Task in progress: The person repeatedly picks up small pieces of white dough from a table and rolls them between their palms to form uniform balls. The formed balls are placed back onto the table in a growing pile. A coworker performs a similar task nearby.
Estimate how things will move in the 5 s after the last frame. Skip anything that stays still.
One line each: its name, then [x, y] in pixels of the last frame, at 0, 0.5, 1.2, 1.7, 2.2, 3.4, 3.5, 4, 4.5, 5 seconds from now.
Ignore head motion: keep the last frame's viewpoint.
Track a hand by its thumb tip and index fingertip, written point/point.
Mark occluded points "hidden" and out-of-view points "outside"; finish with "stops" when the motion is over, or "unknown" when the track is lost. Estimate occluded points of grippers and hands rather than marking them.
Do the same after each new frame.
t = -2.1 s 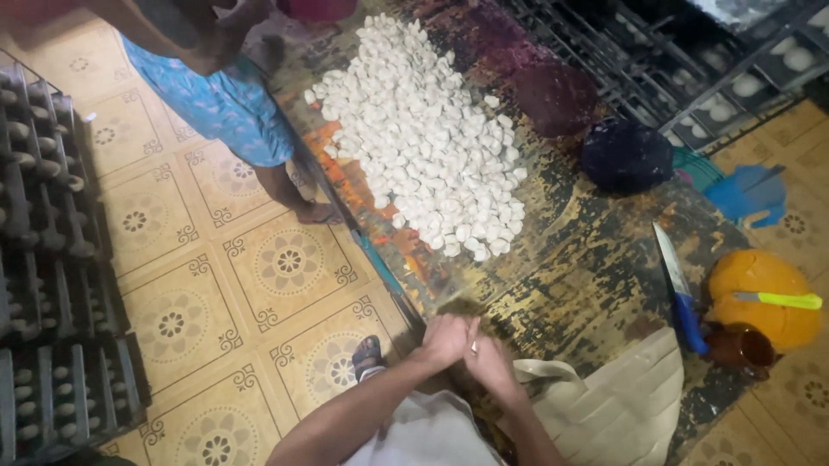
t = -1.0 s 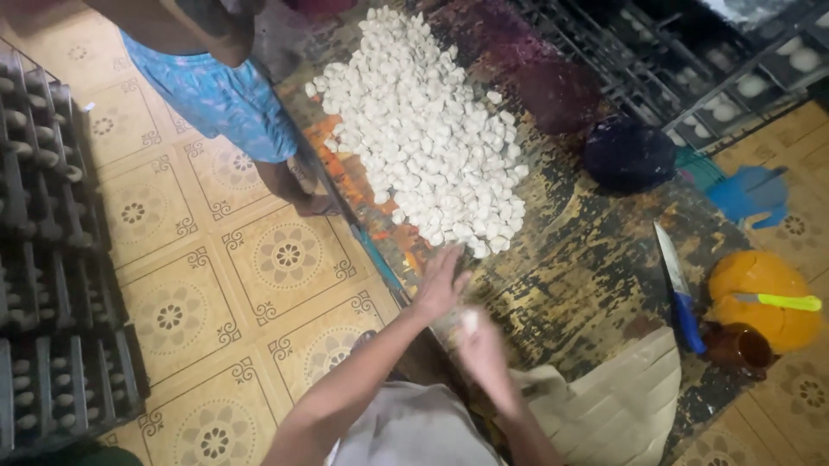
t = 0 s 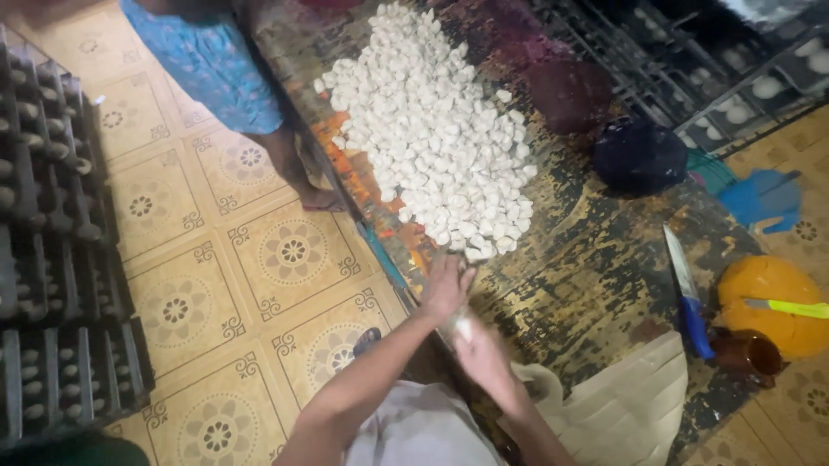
white dough strip: [528, 374] [526, 366] [525, 371] [530, 375] [525, 373] [528, 377] [528, 377] [495, 320] [523, 381] [523, 384]
left hand: [470, 272]/[466, 262] [471, 315]/[462, 336] [473, 315]/[466, 341] [496, 307]/[494, 289] [470, 295]/[471, 318] [481, 345]/[482, 334] [479, 327]/[475, 344] [486, 278]/[482, 255] [481, 308]/[471, 330] [479, 337]/[483, 336]
right hand: [465, 330]/[464, 318] [464, 322]/[464, 341] [460, 331]/[463, 333] [474, 326]/[480, 307] [470, 335]/[468, 341] [470, 340]/[475, 317] [467, 347]/[474, 326] [483, 320]/[488, 311] [472, 336]/[474, 346] [473, 349]/[478, 331]

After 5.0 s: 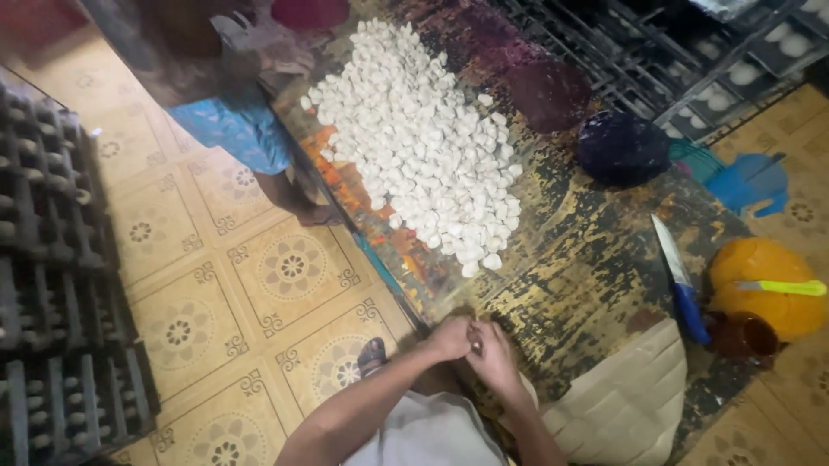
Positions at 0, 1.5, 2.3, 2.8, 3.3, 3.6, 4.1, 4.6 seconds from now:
white dough strip: [521, 381] [485, 346] [486, 347] [475, 350] [488, 348] [472, 349] [481, 350] [493, 320]
left hand: [474, 336]/[478, 335] [484, 347]/[480, 346] [484, 346]/[483, 348] [481, 286]/[471, 310] [480, 345]/[476, 360] [482, 275]/[471, 290] [480, 328]/[477, 348] [488, 328]/[489, 305]
right hand: [470, 349]/[474, 332] [481, 352]/[483, 327] [479, 354]/[481, 335] [470, 349]/[473, 349] [476, 350]/[474, 359] [468, 352]/[470, 355] [469, 354]/[476, 338] [484, 326]/[486, 312]

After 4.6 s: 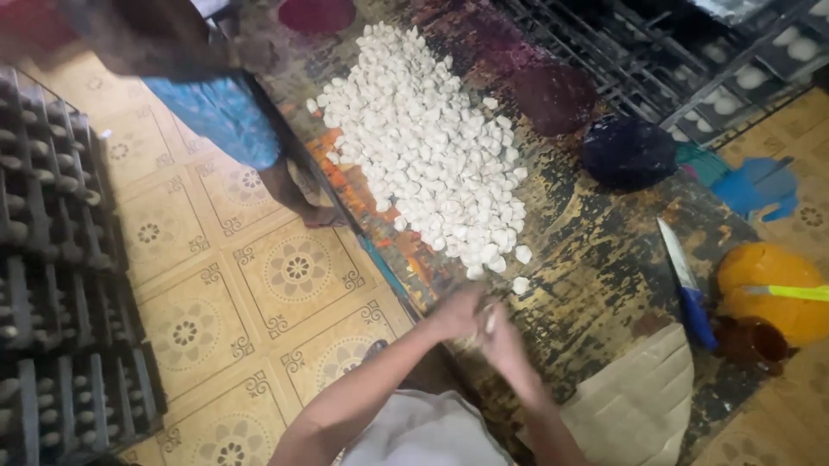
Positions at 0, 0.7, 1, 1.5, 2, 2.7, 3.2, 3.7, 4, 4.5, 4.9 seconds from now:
white dough strip: [491, 321] [493, 314] [476, 345] [489, 313] [473, 347] [477, 353] [429, 356] [475, 351] [471, 354] [466, 352] [473, 347]
left hand: [487, 329]/[488, 306] [482, 289]/[477, 257] [478, 321]/[472, 338] [472, 283]/[468, 253] [474, 318]/[467, 345] [479, 328]/[477, 353] [463, 268]/[455, 262] [476, 328]/[471, 350] [467, 324]/[467, 349] [471, 347]/[471, 351] [478, 313]/[466, 344]
right hand: [482, 327]/[484, 313] [478, 324]/[485, 309] [464, 349]/[473, 332] [467, 321]/[480, 307] [464, 339]/[468, 324] [469, 363]/[466, 347] [436, 349]/[442, 360] [463, 356]/[472, 344] [463, 344]/[464, 362] [463, 358]/[465, 345] [466, 329]/[469, 338]

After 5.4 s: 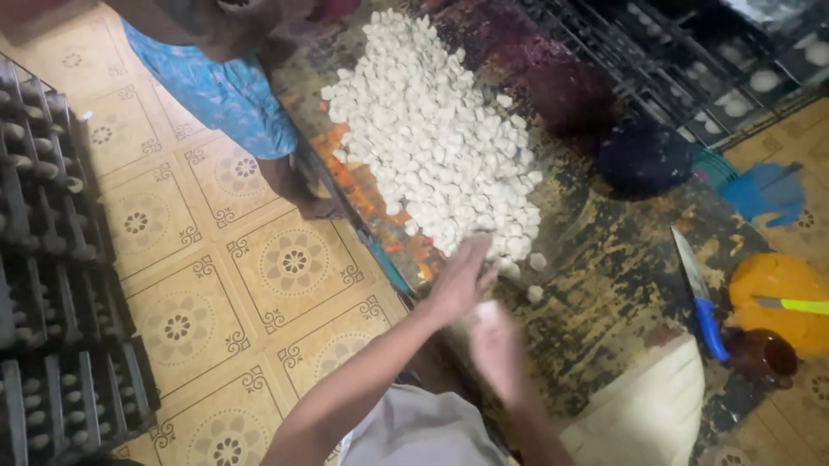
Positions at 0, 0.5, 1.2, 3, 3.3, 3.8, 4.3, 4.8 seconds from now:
long white dough strip: hidden hidden [604, 431] [545, 369] [500, 351] [518, 362] [552, 399] [566, 375]
left hand: [490, 275]/[492, 235] [489, 352]/[487, 356] [598, 435]/[604, 406] [504, 337]/[517, 335] [447, 311]/[455, 304] [489, 351]/[497, 326] [519, 379]/[515, 371] [514, 328]/[511, 293]
right hand: [481, 321]/[482, 327] [494, 381]/[496, 372] [630, 442]/[628, 432] [585, 393]/[585, 385] [533, 382]/[540, 366] unknown

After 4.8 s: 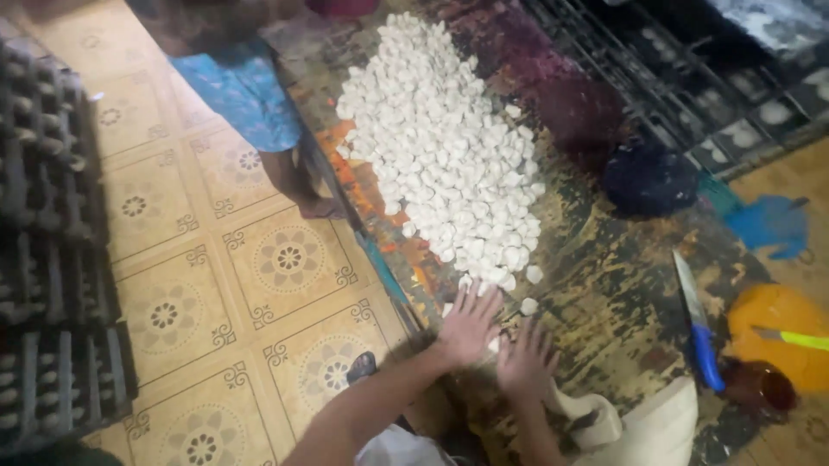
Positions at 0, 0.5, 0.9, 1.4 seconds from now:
long white dough strip: [551, 392] [531, 418] [553, 429] [551, 433]
left hand: [501, 338]/[502, 302] [441, 359]/[452, 360] [451, 374]/[447, 401] [457, 325]/[455, 340]
right hand: [503, 351]/[525, 328] [460, 385]/[472, 358] [441, 406]/[444, 387] [456, 398]/[455, 398]

